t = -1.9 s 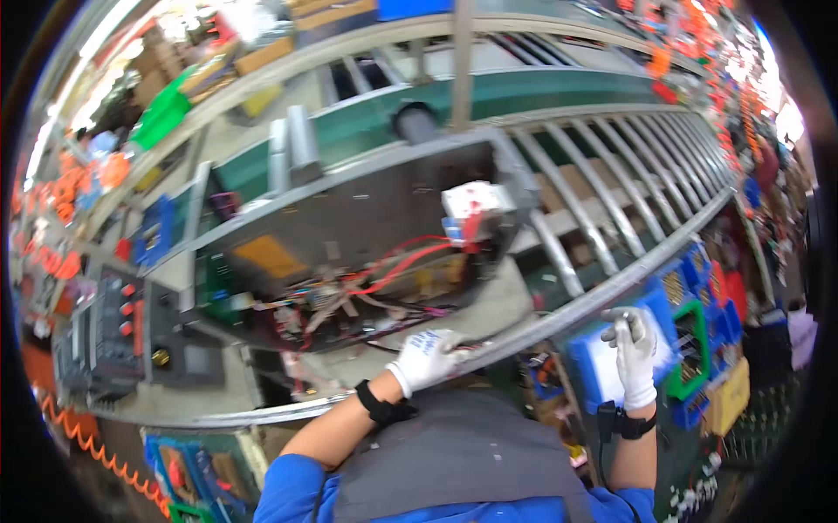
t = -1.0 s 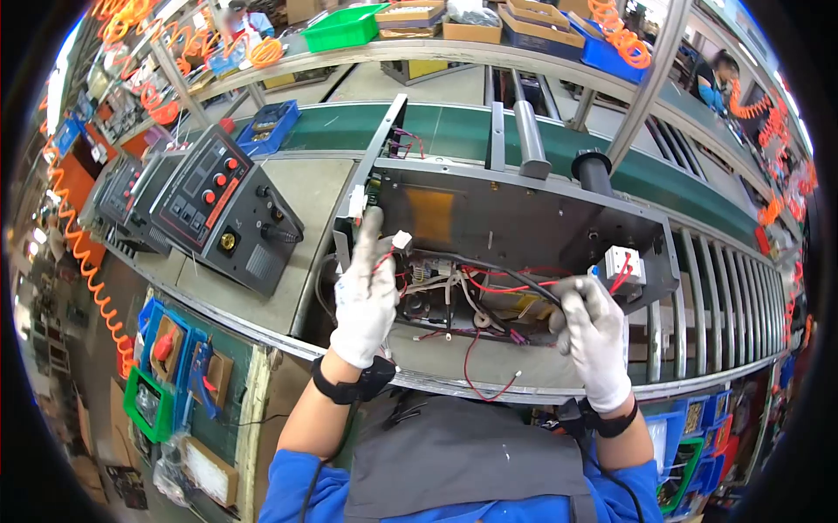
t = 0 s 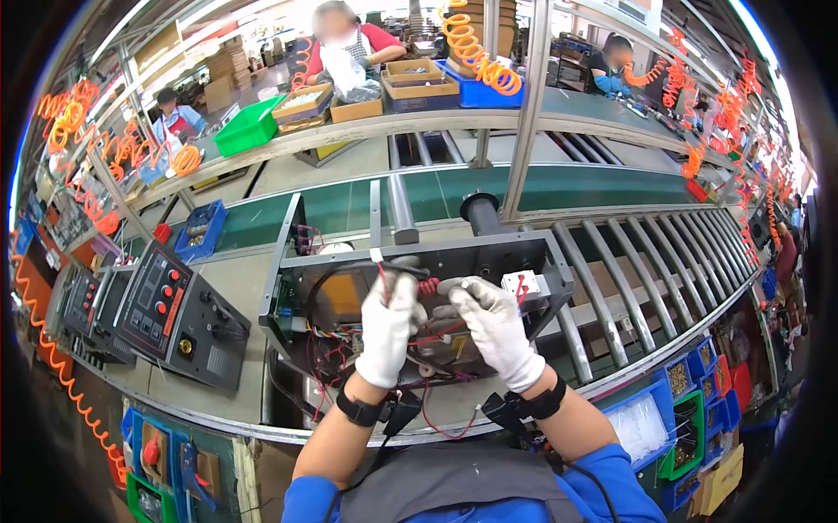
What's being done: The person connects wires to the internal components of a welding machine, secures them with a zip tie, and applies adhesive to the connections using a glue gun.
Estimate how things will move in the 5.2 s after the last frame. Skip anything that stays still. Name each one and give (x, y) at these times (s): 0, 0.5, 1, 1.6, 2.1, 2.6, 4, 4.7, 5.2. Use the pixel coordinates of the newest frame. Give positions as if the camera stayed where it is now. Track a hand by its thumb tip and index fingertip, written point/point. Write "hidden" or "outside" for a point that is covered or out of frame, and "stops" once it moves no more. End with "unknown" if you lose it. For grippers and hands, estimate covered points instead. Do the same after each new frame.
black sleeved cable with red coil: (334, 272) (364, 276) (362, 275) (358, 291) (359, 293) (357, 298) (369, 297) (389, 290) (379, 281)
white zip tie: hidden (533, 270) (529, 247) (508, 247) (497, 271) (449, 273) (461, 278) (474, 279) (483, 267)
left hand: (408, 279)/(419, 274) (463, 282)/(466, 288) (464, 258)/(470, 271) (462, 260)/(466, 270) (459, 254)/(459, 265) (445, 279)/(452, 283) (454, 280)/(446, 296) (473, 298)/(472, 292) (469, 278)/(472, 267)
right hand: (454, 295)/(442, 294) (578, 265)/(564, 270) (573, 250)/(555, 244) (552, 261)/(535, 252) (526, 268)/(512, 256) (480, 278)/(477, 272) (481, 283)/(481, 276) (487, 270)/(495, 257) (500, 277)/(492, 263)

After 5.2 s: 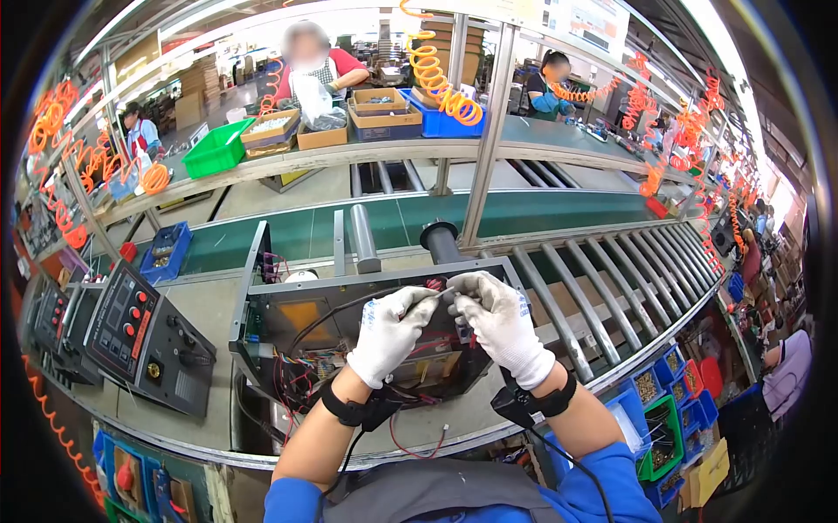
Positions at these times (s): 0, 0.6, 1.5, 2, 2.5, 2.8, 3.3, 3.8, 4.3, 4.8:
white zip tie: (443, 293) (442, 297) (437, 296) (430, 313) (422, 318) stops
left hand: (430, 304)/(433, 293) (431, 308)/(436, 300) (427, 306)/(426, 289) (420, 355)/(420, 322) (299, 408)/(289, 398) (310, 414)/(304, 408) (294, 422)/(295, 422) (314, 436)/(317, 437) (318, 433)/(319, 433) (300, 376)/(294, 366)
right hand: (459, 302)/(451, 288) (449, 302)/(442, 291) (453, 309)/(443, 307) (435, 356)/(417, 362) (330, 369)/(316, 351) (335, 412)/(330, 400) (314, 410)/(321, 406) (317, 394)/(325, 392) (315, 389)/(323, 389) (325, 403)/(323, 398)

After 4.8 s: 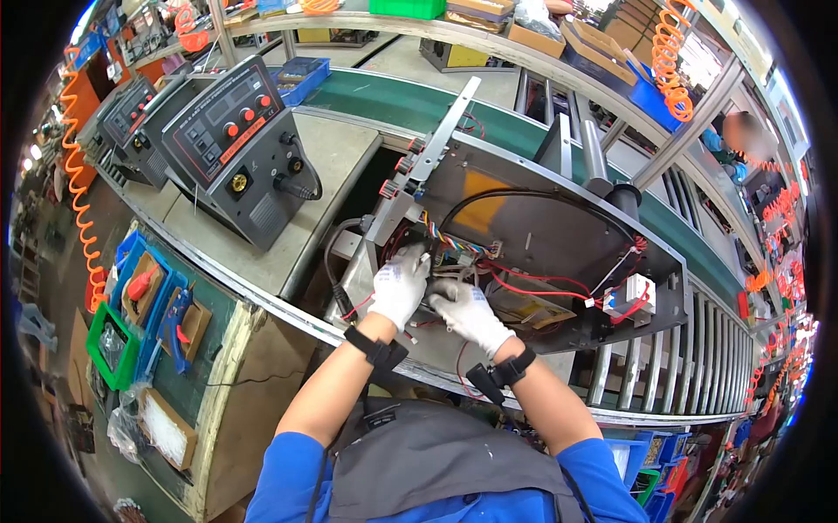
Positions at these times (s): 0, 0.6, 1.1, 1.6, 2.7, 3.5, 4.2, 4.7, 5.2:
left hand: (421, 256)/(418, 242) (421, 266)/(418, 263) (411, 275)/(412, 262) (432, 255)/(426, 256) (432, 258)/(425, 254) (430, 259)/(427, 252) (430, 258)/(429, 246) (336, 272)/(366, 272) (372, 265)/(402, 264)
right hand: (432, 298)/(429, 290) (426, 287)/(431, 275) (420, 259)/(424, 241) (484, 324)/(476, 318) (525, 170)/(536, 155) (495, 168)/(518, 143) (493, 174)/(513, 150) (483, 338)/(473, 307) (476, 357)/(452, 353)

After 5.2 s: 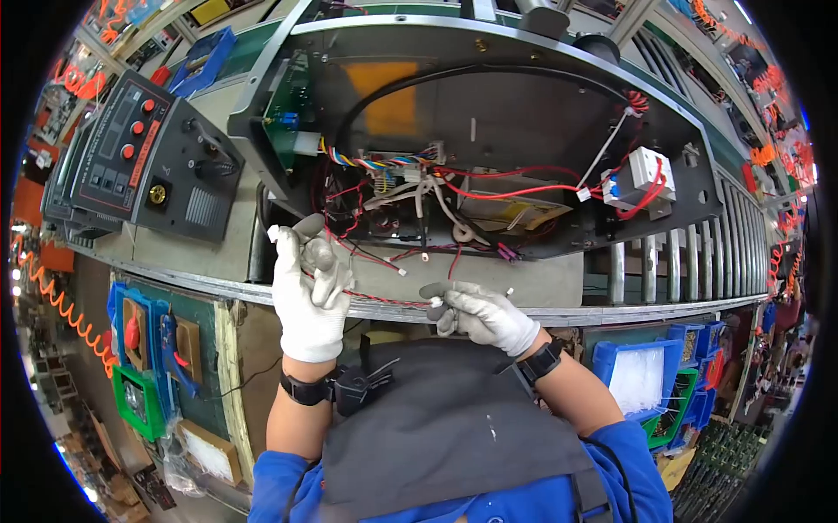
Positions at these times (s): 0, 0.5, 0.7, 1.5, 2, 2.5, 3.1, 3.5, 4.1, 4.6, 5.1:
thin twisted red-black wire with white plug: (386, 301) (415, 305) (430, 285) (431, 250) (425, 252) (411, 254) stops
looped red wire with white plug: (453, 267) (453, 267) (453, 267) (453, 267) (453, 267) (453, 267) (423, 281) (415, 277) (407, 254) (444, 290) (444, 289)
left hand: (279, 230)/(314, 214) (346, 257)/(344, 223) (353, 259)/(356, 226) (427, 280)/(407, 246) (445, 297)/(447, 284) (372, 271)/(376, 272) (366, 258)/(369, 245) (396, 297)/(404, 285) (368, 296)/(358, 275) (369, 301)/(364, 282) (368, 300)/(362, 281)
right hand: (454, 292)/(427, 292) (471, 292)/(461, 298) (490, 281)/(483, 279) (456, 229)/(456, 228) (424, 238)/(427, 228) (442, 284)/(440, 259) (430, 295)/(427, 293) (414, 293)/(415, 284) (398, 263)/(395, 261) (437, 232)/(436, 230) (433, 231)/(434, 227)

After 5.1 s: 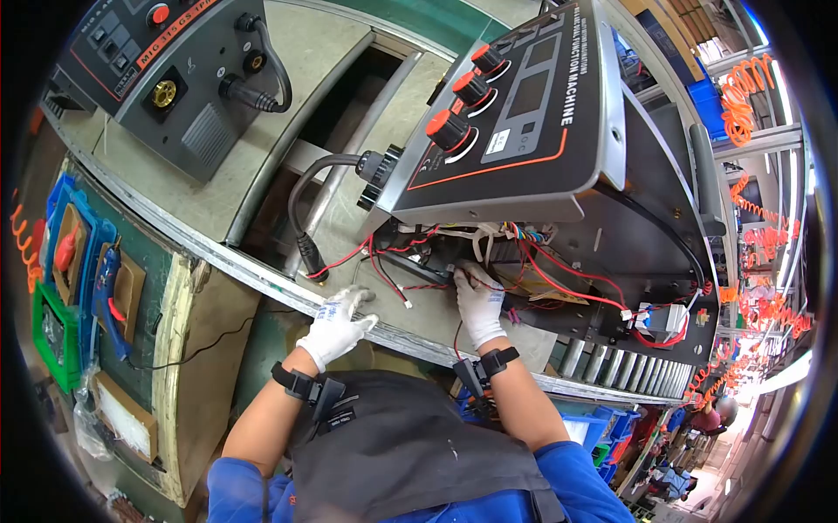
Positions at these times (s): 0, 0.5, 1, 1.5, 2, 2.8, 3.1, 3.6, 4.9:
looped red wire with white plug: (457, 336) (463, 336) (497, 393) (520, 412) (517, 401) (481, 365) stops
black sleeved cable with red leads: hidden hidden hidden hidden hidden (575, 349) (575, 349) (589, 347) (606, 403)
left hand: (371, 320)/(368, 297) (375, 318)/(368, 298) (439, 331)/(442, 308) (497, 325)/(504, 303) (470, 273)/(467, 272) (471, 301)/(474, 289) (441, 329)/(430, 314) (455, 340)/(446, 332) (521, 325)/(523, 326)
right hand: (458, 272)/(458, 267) (457, 267)/(458, 266) (494, 318)/(485, 307) (485, 333)/(479, 322) (494, 296)/(476, 287) (476, 351)/(484, 324) (499, 361)/(504, 340) (544, 316)/(537, 304) (549, 335)/(537, 326)

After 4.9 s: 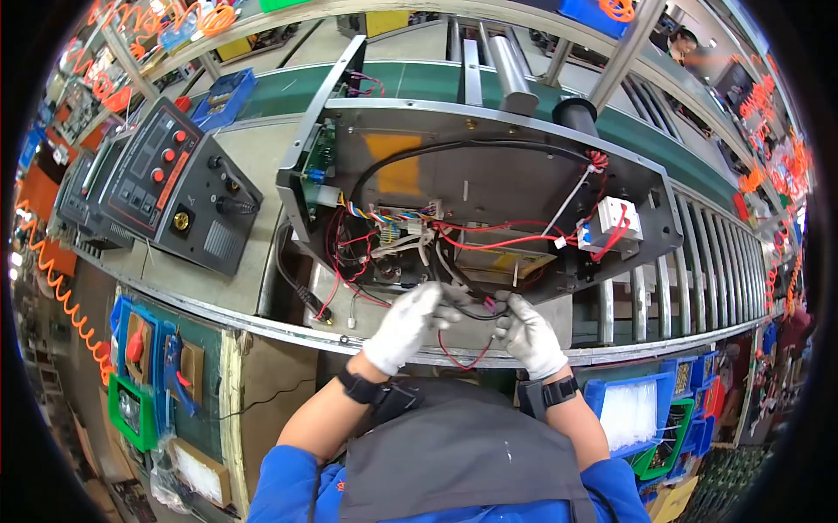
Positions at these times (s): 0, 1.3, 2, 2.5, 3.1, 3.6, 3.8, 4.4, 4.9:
looped red wire with white plug: (448, 356) (448, 356) (535, 292) (512, 318) hidden hidden hidden hidden hidden
black sleeved cable with red leads: (478, 315) (469, 293) (511, 307) (511, 307) (511, 307) (511, 307) (511, 307) (387, 318) (468, 306)
left hand: (441, 289)/(459, 293) (357, 325)/(354, 318) (452, 354)/(454, 338) (480, 282)/(479, 280) (427, 360)/(424, 347) (323, 295)/(316, 288) (295, 291)/(286, 282) (391, 285)/(381, 291) (392, 302)/(391, 285)
right hand: (517, 298)/(504, 296) (515, 301)/(510, 296) (548, 300)/(538, 301) (520, 337)/(508, 340) (520, 287)/(514, 284) (526, 325)/(520, 319) (513, 330)/(503, 327) (425, 313)/(422, 316) (443, 296)/(437, 300)

